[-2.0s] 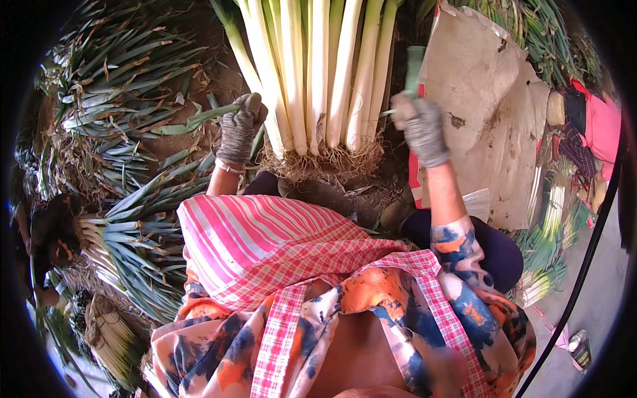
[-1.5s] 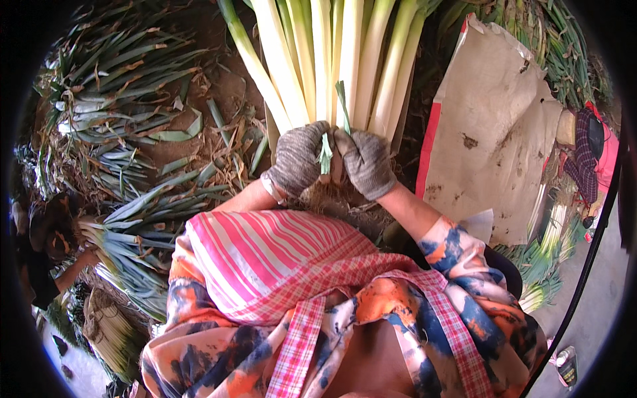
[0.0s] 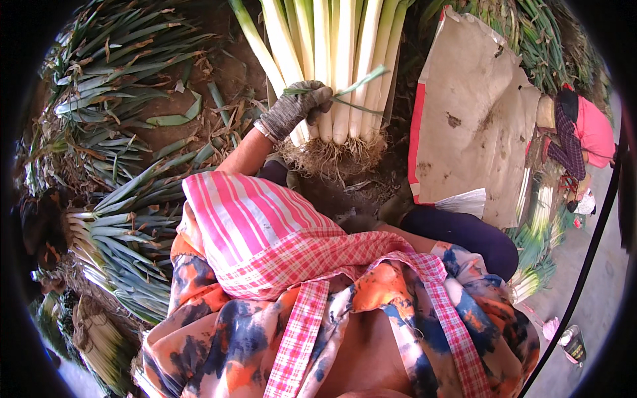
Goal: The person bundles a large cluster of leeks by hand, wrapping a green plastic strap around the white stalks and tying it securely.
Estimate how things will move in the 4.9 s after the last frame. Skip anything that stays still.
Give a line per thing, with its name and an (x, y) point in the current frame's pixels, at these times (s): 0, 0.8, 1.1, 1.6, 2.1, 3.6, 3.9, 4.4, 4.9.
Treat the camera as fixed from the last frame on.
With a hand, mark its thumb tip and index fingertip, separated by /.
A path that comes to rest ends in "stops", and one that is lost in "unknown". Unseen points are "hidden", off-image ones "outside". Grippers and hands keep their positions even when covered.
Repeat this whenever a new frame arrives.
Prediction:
green plastic strap: (340, 98) (336, 97) (332, 97) (335, 96) (335, 99) (339, 106) (336, 111) (326, 116) (331, 126)
left hand: (331, 91)/(326, 106) (322, 90)/(316, 106) (321, 90)/(314, 107) (330, 89)/(320, 105) (327, 95)/(319, 110) (310, 96)/(303, 125) (297, 81)/(292, 106) (238, 13)/(241, 19) outside
right hand: (338, 229)/(337, 220) (323, 180)/(308, 171) (324, 188)/(310, 178) (347, 177)/(336, 166) (293, 179)/(280, 171) (387, 83)/(391, 112) (377, 78)/(385, 99) (378, 80)/(383, 98) (386, 85)/(398, 106)

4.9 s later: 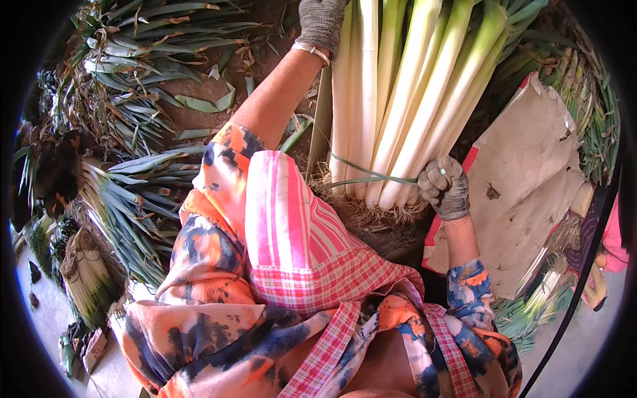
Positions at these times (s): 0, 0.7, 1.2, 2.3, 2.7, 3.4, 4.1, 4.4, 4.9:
large bunch of leeks: (401, 85) (403, 58) (403, 62) (418, 119) stops
green plastic strap: (374, 178) (371, 174) (380, 185) (378, 160) (381, 162) (389, 161) (408, 178) (402, 181) (406, 173)
left hand: outside outside outside (338, 118)/(328, 85) (330, 164)/(334, 140) (334, 169)/(346, 117) (399, 145)/(406, 163) (380, 141)/(385, 159) (374, 131)/(384, 143)
right hand: (448, 156)/(451, 180) (452, 158)/(446, 181) (453, 162)/(456, 189) (449, 145)/(453, 172) (446, 148)/(445, 168) (452, 145)/(453, 167) (450, 151)/(444, 183) (458, 163)/(452, 185) (542, 161)/(530, 157)

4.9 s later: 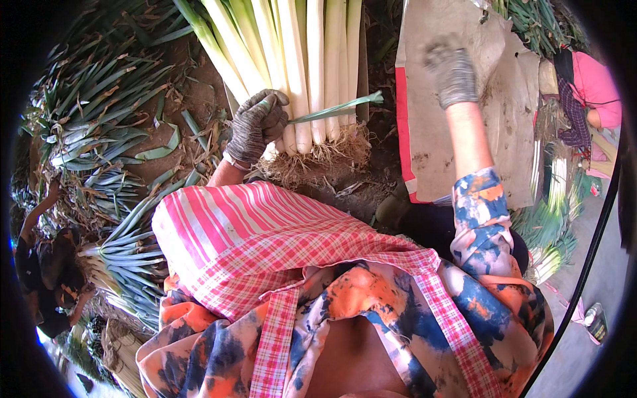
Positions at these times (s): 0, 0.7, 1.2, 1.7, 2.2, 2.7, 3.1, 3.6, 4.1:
green plastic strap: (318, 115) (310, 114) (309, 115) (300, 108) (303, 128) (301, 124) (312, 116) (305, 120) (330, 112)
left hand: (270, 96)/(285, 102) (264, 98)/(275, 103) (269, 96)/(279, 102) (276, 103)/(282, 100) (269, 101)/(282, 110) (279, 121)/(263, 96) (296, 125)/(309, 131) (273, 109)/(275, 132) (316, 121)/(317, 118)
right hand: (452, 36)/(440, 41) (347, 46)/(371, 12) (337, 112)/(340, 83) (306, 95)/(292, 111) (331, 82)/(334, 106) (334, 78)/(340, 102) (334, 79)/(337, 103) (346, 81)/(347, 113) (265, 166)/(269, 164)

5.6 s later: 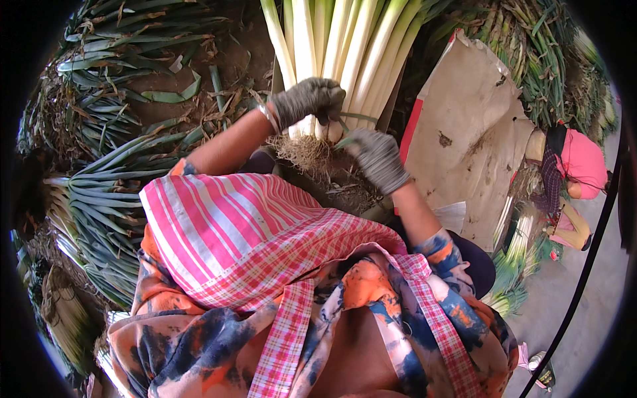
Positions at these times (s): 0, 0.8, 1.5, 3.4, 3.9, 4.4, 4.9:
green plastic strap: (350, 116) (295, 96) (365, 114) (355, 118) (361, 119) (334, 95) (345, 95)
left hand: (356, 111)/(352, 115) (349, 139)/(353, 134) (347, 94)/(347, 109) (329, 82)/(329, 96) (346, 109)/(349, 103) (341, 108)/(343, 106) (339, 111)/(336, 89)
right hand: (351, 145)/(350, 139) (302, 97)/(312, 83) (402, 123)/(412, 111) (369, 140)/(372, 141) (394, 123)/(389, 140) (348, 117)/(348, 99) (350, 112)/(354, 107)

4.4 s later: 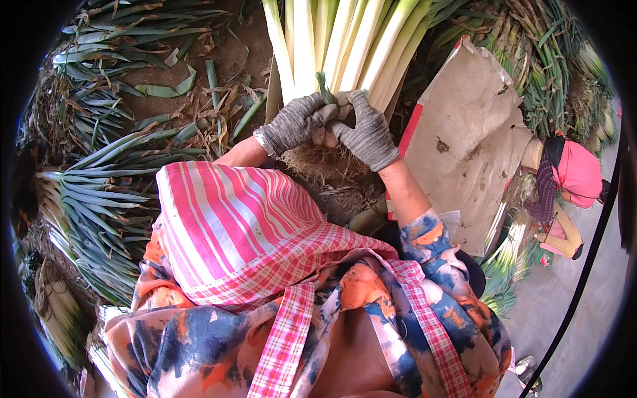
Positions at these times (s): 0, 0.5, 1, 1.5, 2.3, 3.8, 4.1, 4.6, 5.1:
large bunch of leeks: (340, 48) (340, 48) (340, 48) (340, 48) (340, 48) (349, 42) (364, 40) (358, 50) (360, 44)
green plastic strap: (326, 96) (337, 95) (336, 114) (335, 120) (336, 110) (321, 146) (347, 147) (326, 136) (322, 137)
left hand: (332, 111)/(335, 108) (330, 112)/(329, 90) (326, 124)/(331, 113) (309, 117)/(302, 112) (279, 127)/(265, 126) outside outside outside (334, 16)/outside
right hand: (340, 119)/(341, 101) (342, 115)/(346, 109) (339, 118)/(335, 121) (361, 125)/(365, 128) (438, 122)/(434, 133) (445, 29)/(449, 34) (472, 29)/(463, 23) (445, 18)/(443, 20) (422, 18)/(438, 30)

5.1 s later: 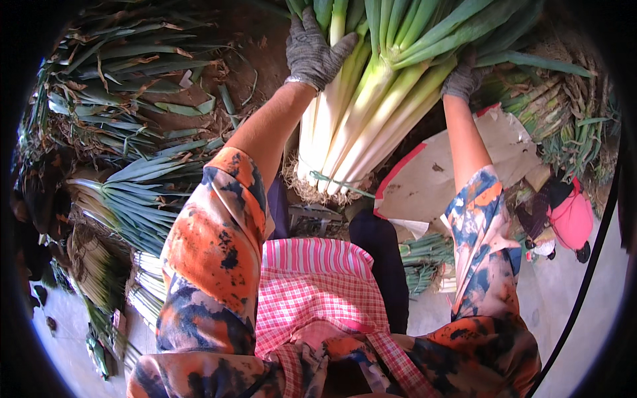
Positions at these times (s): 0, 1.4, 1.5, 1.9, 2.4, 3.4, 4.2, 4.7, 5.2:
large bunch of leeks: (383, 80) (355, 33) (351, 24) (352, 41) (378, 26) (354, 23) (337, 25) (373, 7) (357, 62)
green plastic strap: (333, 182) (357, 172) (367, 169) (362, 171) (383, 158) (363, 170) (350, 175) (384, 158) hidden
left hand: (355, 41)/(302, 10) (299, 79)/(286, 54) (274, 91)/(277, 67) (288, 106)/(298, 95) (448, 119)/(443, 114) (412, 37)/(431, 38) (407, 20)/(396, 16) (485, 66)/(488, 66) (230, 63)/(242, 71)
right hand: (468, 46)/(488, 53) (409, 47)/(441, 53) (433, 47)/(452, 49) (428, 58)/(420, 62) (408, 49)/(412, 57) (418, 47)/(419, 42) (443, 66)/(441, 63) (395, 48)/(390, 46) (404, 76)/(403, 70)

